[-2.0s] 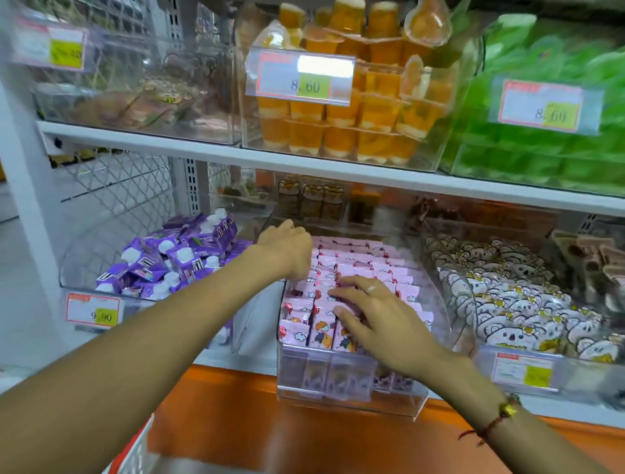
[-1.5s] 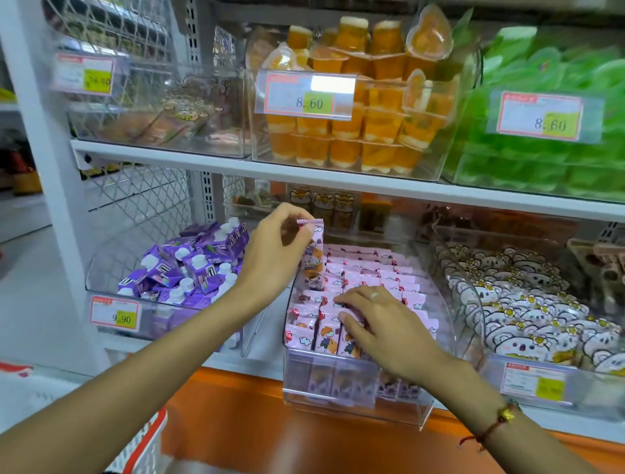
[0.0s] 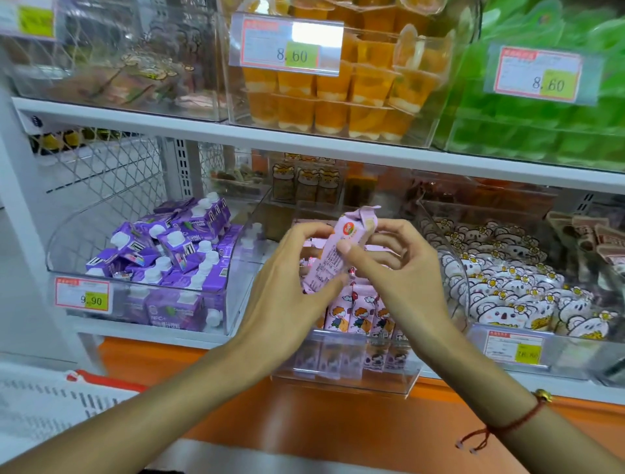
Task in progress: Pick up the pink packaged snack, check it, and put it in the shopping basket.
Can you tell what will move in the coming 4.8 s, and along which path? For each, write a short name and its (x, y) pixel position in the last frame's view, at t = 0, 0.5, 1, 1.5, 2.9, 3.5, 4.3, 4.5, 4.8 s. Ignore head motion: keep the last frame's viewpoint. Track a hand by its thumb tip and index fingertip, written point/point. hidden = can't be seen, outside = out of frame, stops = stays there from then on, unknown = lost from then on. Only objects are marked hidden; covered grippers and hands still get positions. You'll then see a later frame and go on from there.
pink packaged snack: (338, 250) (335, 260) (335, 243) (327, 238) hidden hidden hidden hidden hidden
left hand: (348, 273)/(339, 230) (337, 252)/(349, 256) (331, 265)/(333, 226) (324, 240)/(293, 185) (290, 239)/(286, 208) (278, 275)/(282, 256) (336, 286)/(325, 247) (335, 288)/(320, 251) (337, 284)/(323, 242)
right hand: (341, 243)/(358, 224) (348, 245)/(341, 232) (339, 259)/(345, 215) (341, 251)/(335, 230) (338, 280)/(335, 258) (294, 270)/(301, 266) (361, 238)/(349, 243) (360, 246)/(350, 248) (361, 237)/(350, 242)

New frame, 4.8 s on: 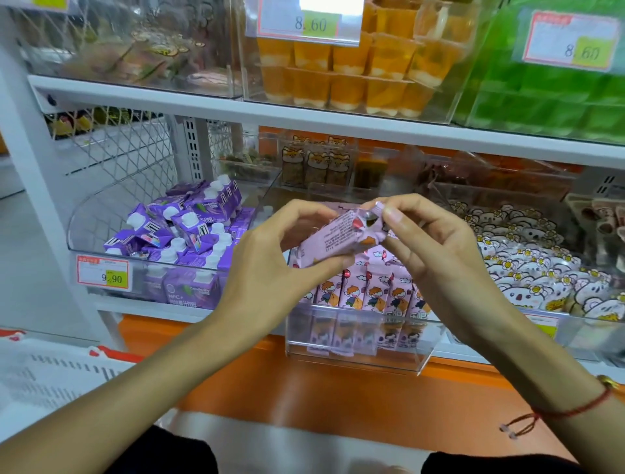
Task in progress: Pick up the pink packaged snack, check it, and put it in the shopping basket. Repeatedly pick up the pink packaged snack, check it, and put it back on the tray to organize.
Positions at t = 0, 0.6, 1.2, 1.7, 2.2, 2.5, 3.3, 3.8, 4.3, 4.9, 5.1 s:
pink packaged snack: (339, 236) (29, 313) (83, 468) outside outside hidden hidden hidden hidden hidden hidden
pink packaged snack: hidden hidden hidden hidden hidden (311, 250) (324, 207) (338, 235) (349, 206) (332, 222) (333, 217)
left hand: (355, 261)/(342, 219) (54, 316)/(44, 297) (89, 465)/(87, 473) (71, 454)/(70, 448) (237, 220)/(240, 208) (300, 253)/(292, 249) (300, 226)/(294, 202) (325, 241)/(333, 233) (332, 242)/(328, 204) (340, 248)/(330, 213) (331, 228)/(335, 210)
right hand: (382, 213)/(371, 217) (116, 331)/(117, 324) outside outside (293, 302)/(274, 296) (326, 259)/(315, 247) (336, 185)/(328, 179) (363, 207)/(349, 200) (354, 214)/(354, 191) (334, 218)/(338, 197) (350, 208)/(342, 195)

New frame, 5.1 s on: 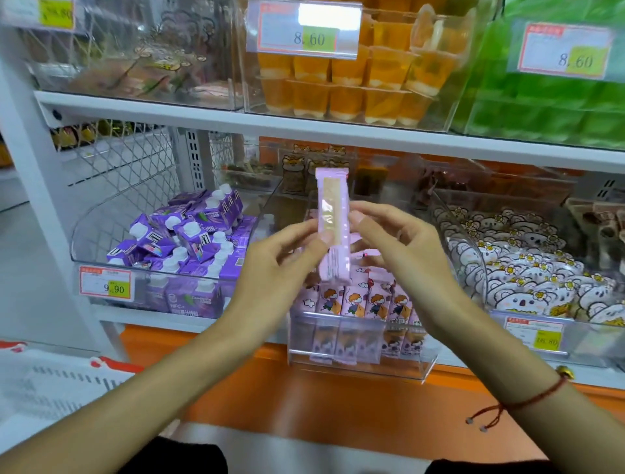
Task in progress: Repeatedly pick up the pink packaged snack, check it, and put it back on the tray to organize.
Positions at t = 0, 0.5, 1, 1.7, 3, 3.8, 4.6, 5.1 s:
pink packaged snack: (334, 225) (337, 243) (329, 227) (309, 225) (311, 278) (311, 278) hidden hidden
pink packaged snack: (303, 302) (303, 302) (303, 302) (303, 302) (303, 302) (329, 223) (358, 235) (363, 237)
left hand: (332, 236)/(335, 218) (326, 233)/(342, 243) (338, 244)/(324, 217) (324, 227)/(291, 188) (308, 240)/(308, 233) (316, 179)/(321, 176) (343, 249)/(340, 223) (347, 254)/(356, 231)
right hand: (351, 215)/(342, 203) (350, 226)/(346, 212) (343, 228)/(333, 210) (331, 250)/(328, 222) (344, 281)/(338, 254) (355, 266)/(348, 276) (354, 238)/(356, 227) (372, 229)/(360, 218)

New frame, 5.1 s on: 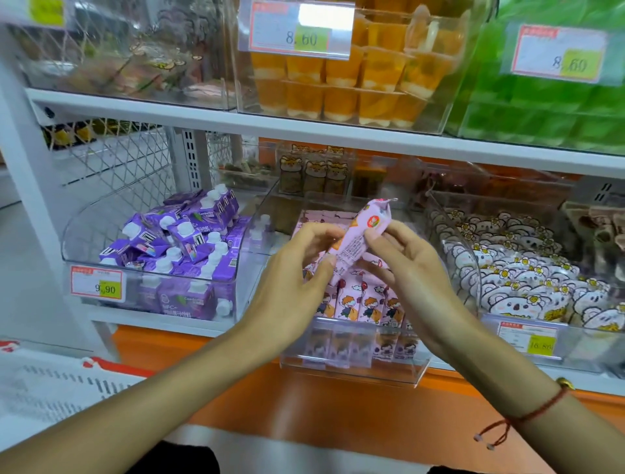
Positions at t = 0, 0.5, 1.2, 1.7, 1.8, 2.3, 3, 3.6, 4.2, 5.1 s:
pink packaged snack: (355, 239) (350, 233) (349, 242) (356, 238) (362, 234) (312, 213) (314, 223) (303, 283) (301, 291) (301, 291)
left hand: (339, 257)/(348, 233) (347, 245)/(348, 228) (345, 266)/(341, 241) (374, 262)/(343, 239) (375, 263)/(354, 228) (328, 225)/(306, 206) (283, 238)/(290, 210) (293, 259)/(296, 238) (297, 253)/(297, 231) (297, 255)/(297, 242)
right hand: (365, 231)/(353, 220) (364, 232)/(363, 216) (369, 233)/(360, 227) (357, 223)/(344, 218) (366, 222)/(346, 211) (328, 267)/(338, 215) (305, 233)/(326, 182) (302, 276)/(305, 255) (342, 213)/(338, 210) (357, 173)/(356, 172)

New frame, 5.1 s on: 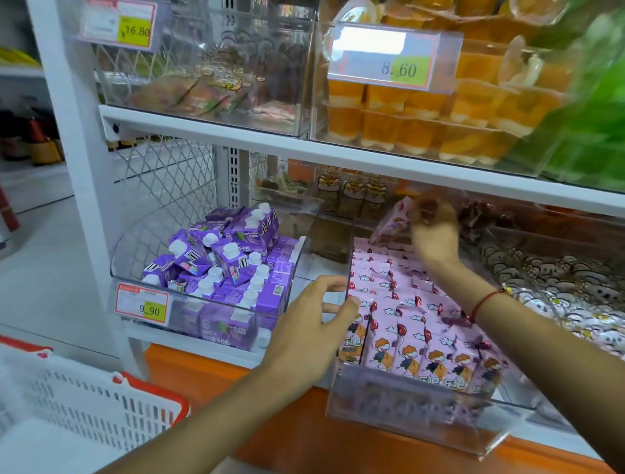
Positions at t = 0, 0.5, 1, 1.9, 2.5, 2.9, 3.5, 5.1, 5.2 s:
pink packaged snack: (393, 221) (429, 303) (433, 294) (415, 300) (410, 296) (406, 281) (410, 265) hidden hidden
left hand: (357, 295)/(357, 280) (430, 332)/(419, 279) (428, 322)/(426, 281) (416, 302)/(407, 285) (405, 323)/(404, 281) (426, 294)/(378, 231) (393, 280)/(394, 232) unknown
right hand: (415, 205)/(413, 203) (467, 271)/(467, 274) (472, 277)/(444, 273) (434, 292)/(427, 283) (428, 323)/(433, 280) (440, 294)/(417, 277) (440, 280)/(435, 262) (411, 334)/(392, 297) (410, 335)/(392, 298)

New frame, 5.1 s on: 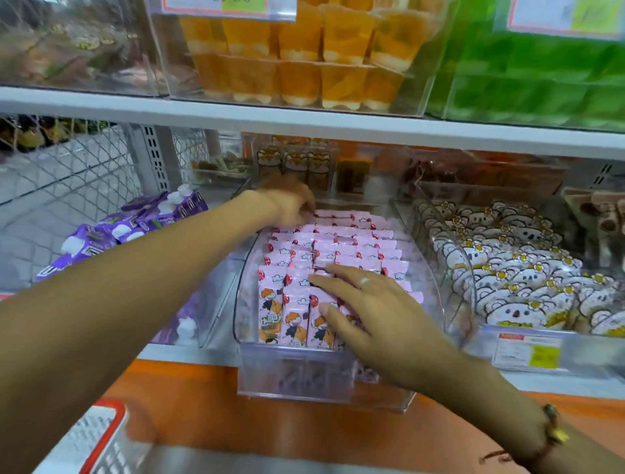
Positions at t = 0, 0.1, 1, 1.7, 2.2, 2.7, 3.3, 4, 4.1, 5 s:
pink packaged snack: hidden hidden (282, 223) (355, 260) (332, 258) (331, 251) (322, 267) (312, 254) (309, 253) (279, 231)
right hand: (319, 302)/(304, 267) (319, 303)/(304, 268) (332, 251)/(319, 230) (346, 249)/(345, 240) (327, 249)/(323, 250) (341, 242)/(333, 230) (329, 248)/(333, 232) (301, 273)/(310, 225) (304, 269)/(313, 216) (327, 216)/(300, 245)

